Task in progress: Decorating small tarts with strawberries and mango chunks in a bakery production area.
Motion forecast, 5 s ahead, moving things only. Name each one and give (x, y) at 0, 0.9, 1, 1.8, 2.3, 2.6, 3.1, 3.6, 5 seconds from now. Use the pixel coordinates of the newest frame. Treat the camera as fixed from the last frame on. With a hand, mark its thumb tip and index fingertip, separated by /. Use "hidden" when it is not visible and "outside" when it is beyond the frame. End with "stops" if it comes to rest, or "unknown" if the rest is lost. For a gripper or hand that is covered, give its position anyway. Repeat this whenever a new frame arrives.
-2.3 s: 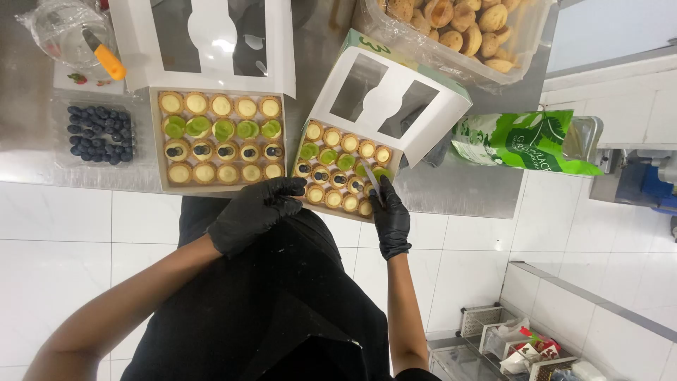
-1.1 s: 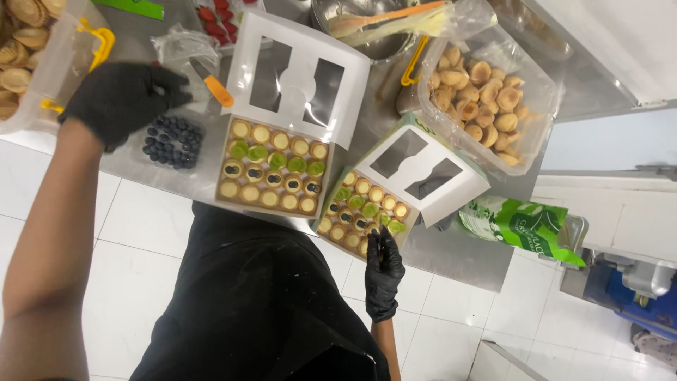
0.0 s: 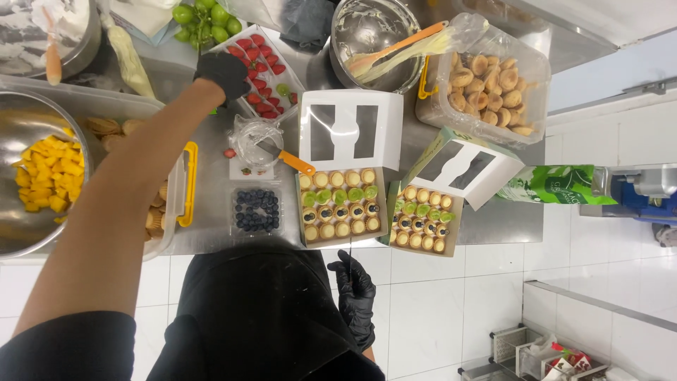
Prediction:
small paring knife: (350, 261) (307, 192) (276, 187) (259, 213) (246, 184) (245, 200) (260, 212) (261, 221) (318, 224)
strawberry: hidden (272, 161) (253, 170) (230, 221) (206, 193) (212, 195) (236, 205) (228, 207) (291, 240)
left hand: (243, 85)/(241, 75) (269, 170)/(275, 146) (263, 182)/(269, 155) (241, 232)/(244, 208) (216, 203)/(215, 181) (218, 205)/(220, 183) (244, 217)/(247, 191) (245, 223)/(244, 191) (287, 238)/(293, 230)
right hand: (339, 271)/(341, 256) (300, 206)/(307, 168) (289, 214)/(297, 175) (271, 232)/(269, 198) (251, 194)/(248, 170) (262, 219)/(256, 190) (275, 233)/(269, 203) (277, 237)/(274, 206) (310, 248)/(310, 234)

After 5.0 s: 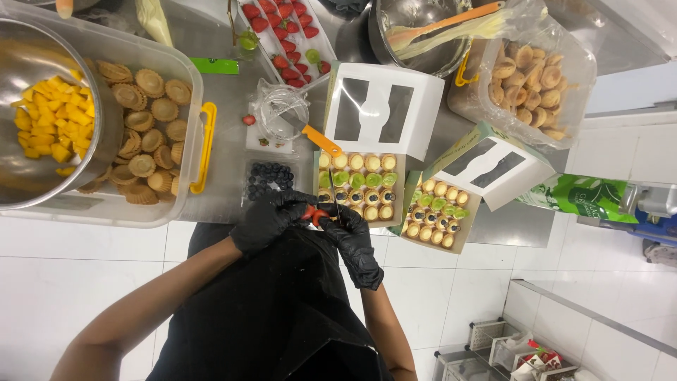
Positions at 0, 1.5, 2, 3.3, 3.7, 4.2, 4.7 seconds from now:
small paring knife: (334, 200) (351, 187) hidden (387, 186) (340, 167) (303, 175) (289, 171)
strawberry: (311, 214) (318, 197) (341, 165) stops
strawberry half: (319, 217) (325, 161) stops
strawberry: (259, 24) (259, 24) (259, 24) (308, 11) (334, 148) (293, 168) (271, 174)
left hand: (304, 210)/(310, 204) (312, 194)/(318, 176) (299, 191)/(298, 182) (306, 18)/(311, 0) (329, 169)/(342, 134) (295, 190)/(302, 166) (276, 197)/(280, 155)
right hand: (324, 223)/(325, 209) (324, 200)/(326, 186) (345, 168)/(348, 161) (368, 202)/(372, 184) (345, 194)/(363, 157) (310, 204)/(323, 166) (293, 193)/(299, 155)

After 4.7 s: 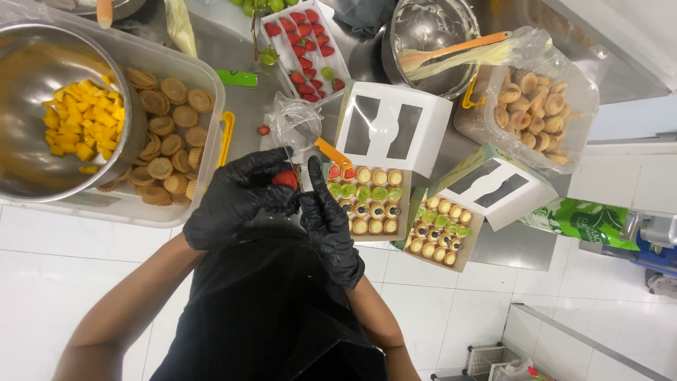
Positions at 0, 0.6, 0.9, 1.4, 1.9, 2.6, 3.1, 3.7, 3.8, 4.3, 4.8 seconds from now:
small paring knife: (300, 178) (275, 167) (280, 169) (277, 200) (281, 197) (329, 216) (375, 176) (368, 187) (357, 202) (395, 167) (392, 163)
strawberry: (285, 180) (249, 172) (249, 170) (259, 171) (275, 184) (298, 208) (316, 206) (328, 210) (336, 214) (386, 179) (384, 179)
strawberry half: hidden hidden hidden hidden hidden (312, 209) (368, 180) stops
left hand: (287, 201)/(293, 162) (248, 177)/(263, 158) (247, 177)/(265, 154) (263, 187)/(264, 160) (271, 195)/(276, 168) (305, 216)/(313, 188) (318, 215)/(329, 198) (321, 217)/(325, 187) (332, 221)/(334, 186) (341, 227)/(349, 205) (284, 58)/(286, 42)
right hand: (303, 199)/(311, 164) (284, 180)/(281, 150) (286, 190)/(288, 158) (285, 217)/(290, 179) (288, 210)/(297, 176) (321, 217)/(320, 199) (373, 182)/(375, 177) (357, 199)/(358, 190) (337, 219)/(338, 210) (385, 179)/(387, 178) (389, 175)/(391, 178)

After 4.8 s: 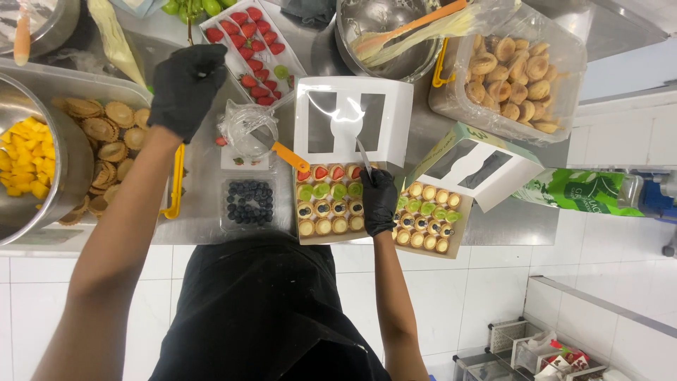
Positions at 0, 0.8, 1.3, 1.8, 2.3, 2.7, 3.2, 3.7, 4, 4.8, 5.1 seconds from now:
small paring knife: (365, 160) (353, 190) (303, 193) (281, 214) (250, 210) (233, 174) (237, 214) (249, 218) (268, 208) (392, 220) (390, 173)
strawberry: hidden (274, 54) (287, 183) (256, 201) (229, 221) (192, 197) (202, 197) (236, 214) (266, 216) (368, 222) (367, 208)
strawberry half: hidden hidden hidden hidden hidden hidden hidden hidden hidden (368, 222) (380, 179)
left hand: (225, 71)/(224, 54) (262, 50)/(267, 39) (288, 199)/(299, 167) (262, 213)/(269, 184) (241, 236)/(239, 193) (200, 208)/(199, 182) (211, 207)/(207, 182) (241, 223)/(240, 200) (263, 224)/(267, 205) (372, 230)/(372, 217) (371, 211)/(370, 196)
right hand: (363, 173)/(367, 175) (340, 215)/(341, 192) (314, 222)/(309, 190) (291, 244)/(295, 205) (259, 230)/(260, 191) (242, 188)/(234, 172) (240, 221)/(236, 191) (259, 233)/(258, 201) (278, 228)/(282, 191) (376, 227)/(376, 219) (387, 183)/(392, 183)

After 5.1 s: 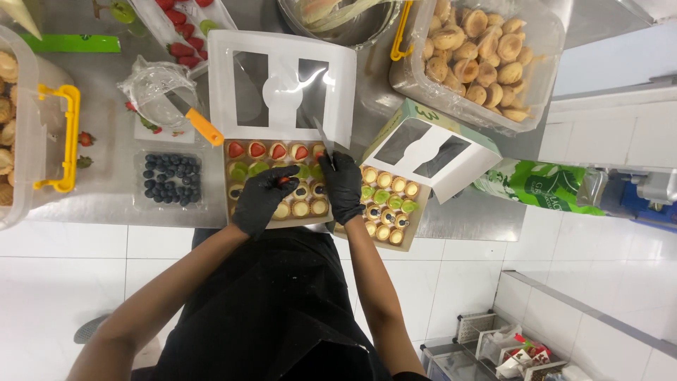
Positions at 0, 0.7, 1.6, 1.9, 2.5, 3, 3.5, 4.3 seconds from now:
small paring knife: (326, 146) (317, 143) (375, 166) (378, 166) (377, 212) (369, 210) (285, 193) (150, 206)
strawberry: (284, 181) (277, 192) (363, 172) (361, 175) stops
strawberry: hidden hidden hidden hidden hidden hidden (179, 43) (132, 204)
left hand: (294, 186)/(296, 170) (275, 200)/(271, 172) (248, 182)/(243, 154) (78, 60)/(46, 26) outside outside (165, 36)/(178, 23) (144, 221)/(141, 191)
right hand: (321, 157)/(329, 158) (319, 158)/(326, 167) (362, 173)/(366, 170) (362, 174)/(367, 169) (366, 217)/(369, 208) (351, 214)/(353, 203) (287, 209)/(287, 175) (178, 234)/(165, 184)

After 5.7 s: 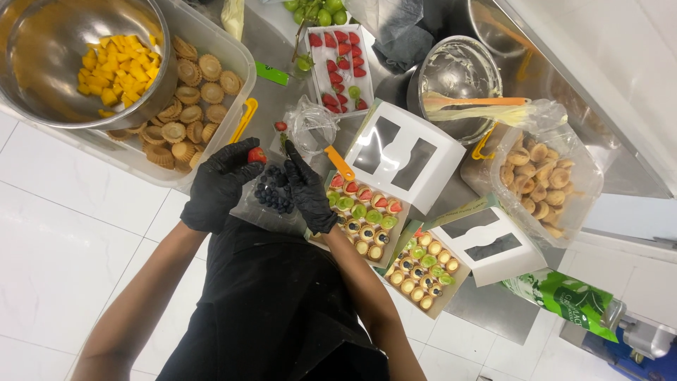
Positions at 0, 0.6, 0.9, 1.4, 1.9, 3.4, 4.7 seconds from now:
small paring knife: (289, 152) (280, 186) (286, 185) (289, 163) (288, 180) (389, 230) (455, 256)
strawberry: (257, 156) (269, 167) (269, 170) (258, 163) (263, 162) (376, 226) (424, 264)
strawberry half: hidden hidden hidden hidden hidden (393, 237) (445, 243)
left hand: (258, 168)/(254, 141) (267, 181)/(275, 155) (267, 186)/(279, 162) (251, 168)/(263, 148) (255, 169)/(264, 149) (384, 239)/(394, 221) (423, 270)/(425, 248)
right hand: (286, 167)/(286, 145) (289, 208)/(291, 174) (292, 206)/(296, 170) (293, 180)/(287, 157) (297, 188)/(291, 167) (403, 244)/(384, 220) (442, 257)/(440, 254)

